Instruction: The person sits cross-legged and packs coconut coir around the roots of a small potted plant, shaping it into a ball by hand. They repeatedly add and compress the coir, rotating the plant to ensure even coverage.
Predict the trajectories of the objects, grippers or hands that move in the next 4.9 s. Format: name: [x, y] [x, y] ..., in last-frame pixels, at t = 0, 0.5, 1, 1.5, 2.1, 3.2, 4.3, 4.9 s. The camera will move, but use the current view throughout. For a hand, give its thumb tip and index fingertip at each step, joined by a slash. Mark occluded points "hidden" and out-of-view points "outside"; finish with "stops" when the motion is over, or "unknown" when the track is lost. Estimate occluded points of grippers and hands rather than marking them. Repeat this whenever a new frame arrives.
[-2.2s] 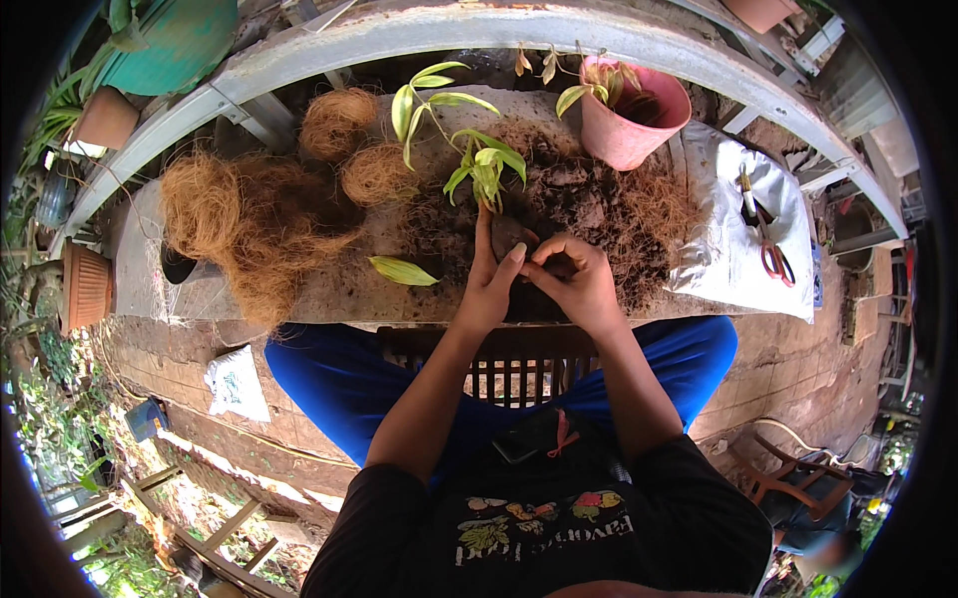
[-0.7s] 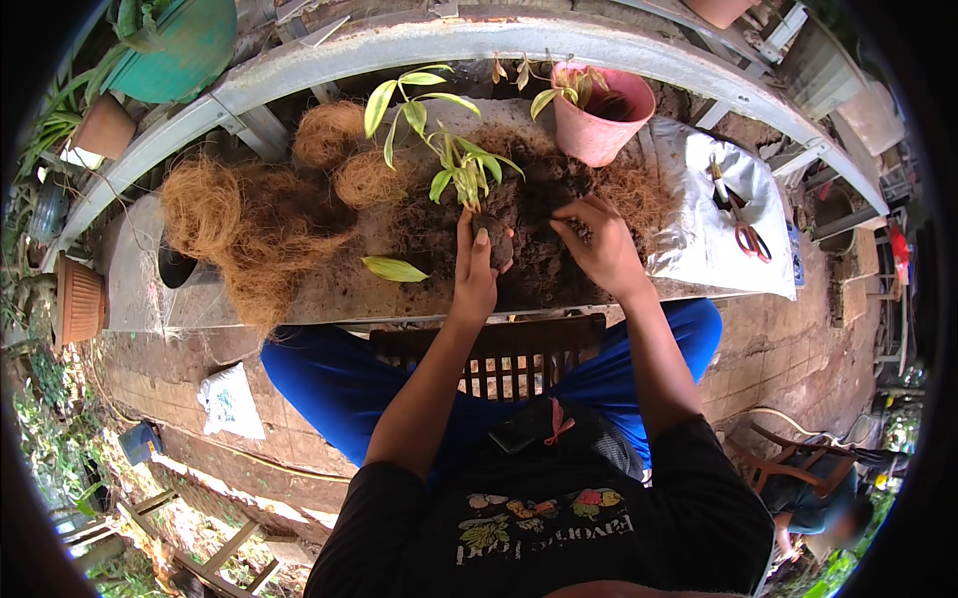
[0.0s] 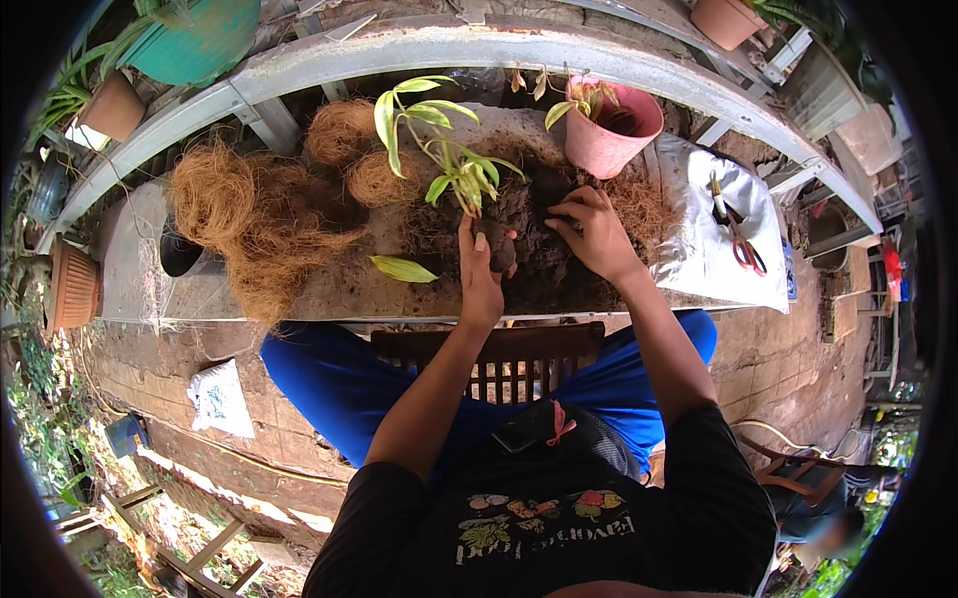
small leafy plant with soil root ball: [493, 233] [490, 234] [491, 236] [508, 236] [508, 234] [514, 232] [514, 231] [497, 238]
left hand: [476, 233]/[475, 206] [474, 236]/[470, 207] [471, 235]/[472, 206] [495, 237]/[511, 217] [486, 230]/[512, 214] [494, 232]/[505, 214] [496, 231]/[507, 214] [530, 247]/[510, 223]
right hand: [557, 225]/[558, 211] [537, 191]/[524, 173] [554, 201]/[560, 185] [555, 223]/[568, 209] [559, 214]/[558, 203] [565, 209]/[577, 201] [570, 201]/[576, 202] [553, 227]/[555, 223]

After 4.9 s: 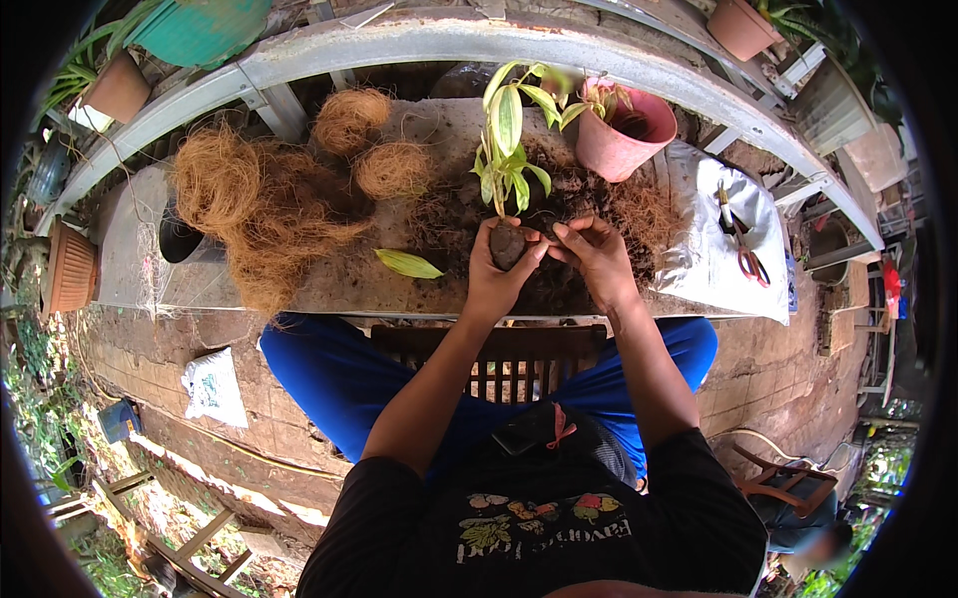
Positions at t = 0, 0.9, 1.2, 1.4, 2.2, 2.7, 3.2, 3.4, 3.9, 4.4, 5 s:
right hand: [562, 228]/[564, 224] [550, 236]/[554, 232] [555, 234]/[557, 227] [572, 217]/[577, 212] [548, 236]/[557, 230] [633, 195]/[643, 202] [561, 240]/[576, 242] [564, 239]/[578, 240] [606, 208]/[615, 211] [555, 254]/[560, 245] [599, 224]/[606, 214]

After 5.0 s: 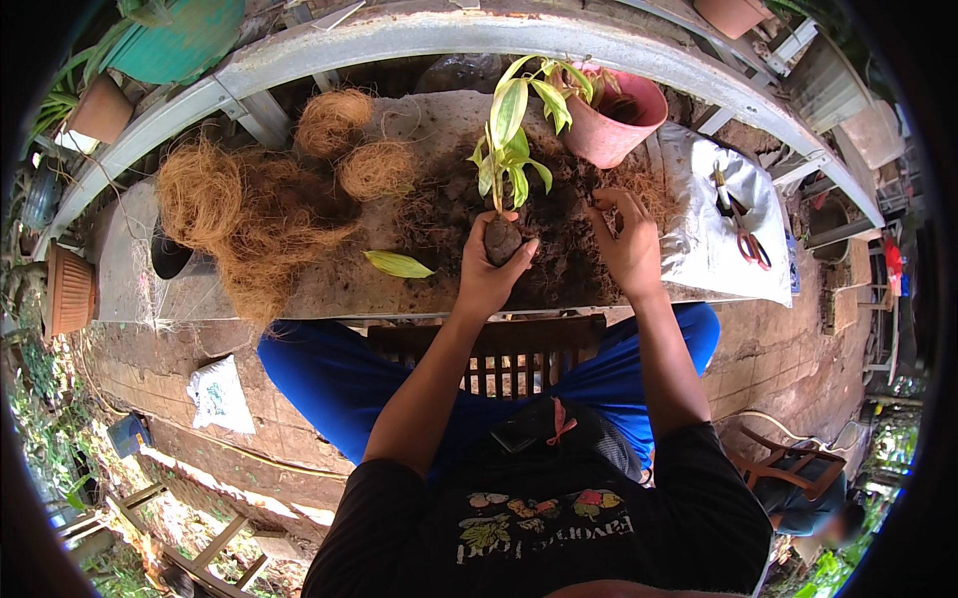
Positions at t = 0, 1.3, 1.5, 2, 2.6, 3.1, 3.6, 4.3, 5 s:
left hand: [531, 243]/[515, 218] [494, 223]/[515, 211] [508, 227]/[515, 211] [491, 221]/[517, 211] [500, 225]/[514, 215] [499, 222]/[501, 202] [504, 236]/[486, 196] [505, 247]/[490, 195] [505, 243]/[497, 196]
right hand: [590, 212]/[597, 202] [525, 278]/[515, 262] [523, 280]/[515, 262] [531, 279]/[528, 244] [527, 279]/[518, 246] [522, 292]/[512, 249] [523, 301]/[543, 237] [525, 289]/[522, 238] [521, 296]/[521, 244]

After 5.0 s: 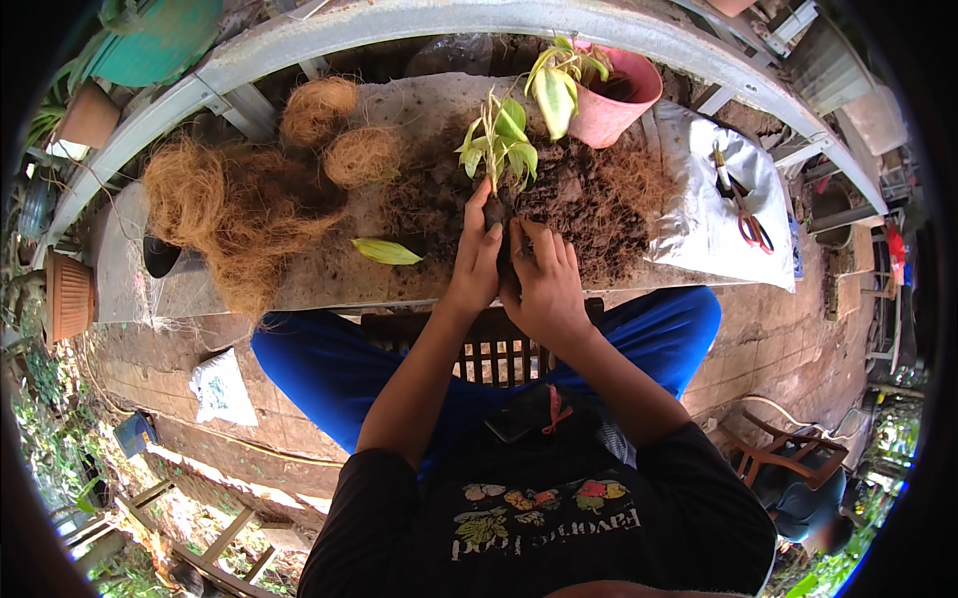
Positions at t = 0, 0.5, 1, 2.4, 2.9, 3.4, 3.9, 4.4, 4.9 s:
small leafy plant with soil root ball: [495, 214] [493, 221] [496, 223] [565, 243] [533, 266] stops
left hand: [494, 226]/[486, 178] [513, 226]/[501, 201] [500, 220]/[501, 207] [479, 222]/[492, 202] [510, 239]/[523, 201] [509, 237]/[523, 208] [514, 240]/[540, 217] [508, 246]/[536, 235] [510, 241]/[540, 227]
right hand: [513, 280]/[511, 227] [546, 255]/[548, 203] [543, 249]/[543, 207] [586, 200]/[549, 195] [535, 251]/[523, 199] [533, 246]/[523, 216] [552, 228]/[521, 226] [537, 238]/[504, 239] [524, 247]/[515, 238]

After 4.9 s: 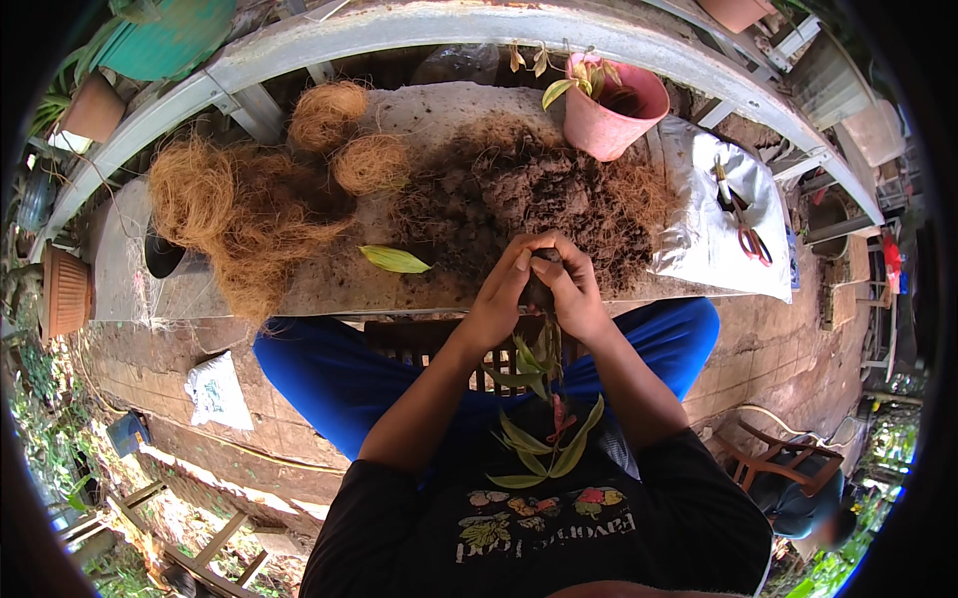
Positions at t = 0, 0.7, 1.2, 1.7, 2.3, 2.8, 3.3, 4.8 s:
small leafy plant with soil root ball: [539, 284] [593, 242] [529, 264] [530, 270] [536, 280] [541, 291] [533, 278] [514, 274]
left hand: [520, 253]/[549, 239] [441, 232]/[476, 206] [497, 245]/[530, 216] [511, 251]/[529, 241] [532, 255]/[546, 240] [551, 273]/[565, 266] [517, 246]/[551, 246] [489, 239]/[509, 215]
right hand: [534, 259]/[525, 250] [583, 249]/[584, 198] [532, 280]/[532, 221] [525, 283]/[523, 241] [542, 249]/[549, 244] [585, 209]/[596, 201] [561, 262]/[566, 243] [513, 277]/[516, 233]

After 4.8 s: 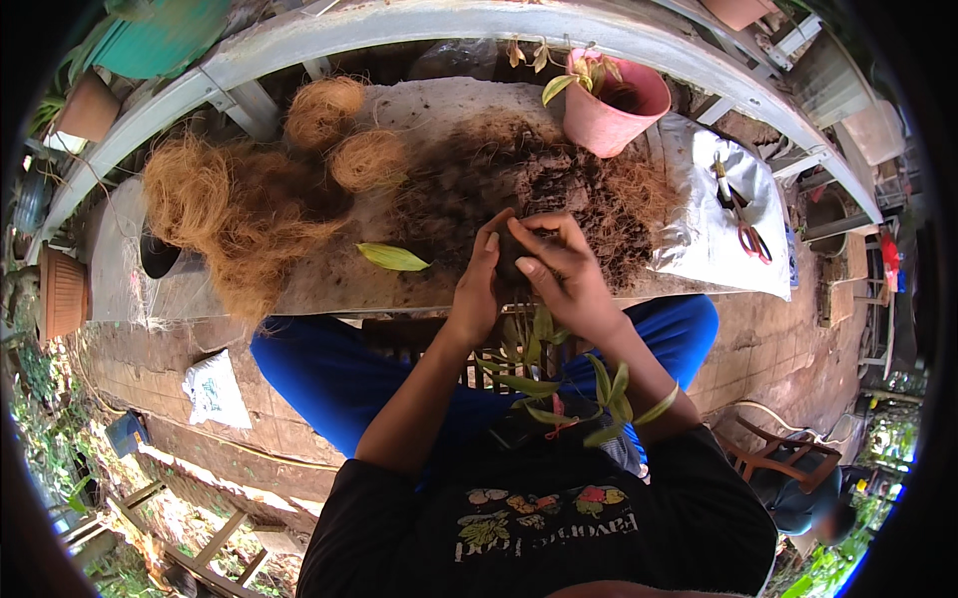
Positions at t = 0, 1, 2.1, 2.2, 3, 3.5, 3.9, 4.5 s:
small leafy plant with soil root ball: [513, 272] [516, 266] [500, 264] [498, 262] [495, 256] [500, 257] [501, 258] [495, 252]
left hand: [488, 236]/[507, 212] [505, 251]/[512, 218] [489, 235]/[496, 215] [486, 235]/[494, 214] [489, 233]/[499, 214] [481, 230]/[502, 217] [481, 230]/[505, 217] [466, 225]/[498, 213]
right hand: [512, 275]/[515, 230] [526, 257]/[520, 247] [518, 288]/[514, 249] [535, 271]/[528, 237] [573, 214]/[557, 194] [581, 206]/[576, 183] [576, 208]/[572, 191] [537, 230]/[528, 211]

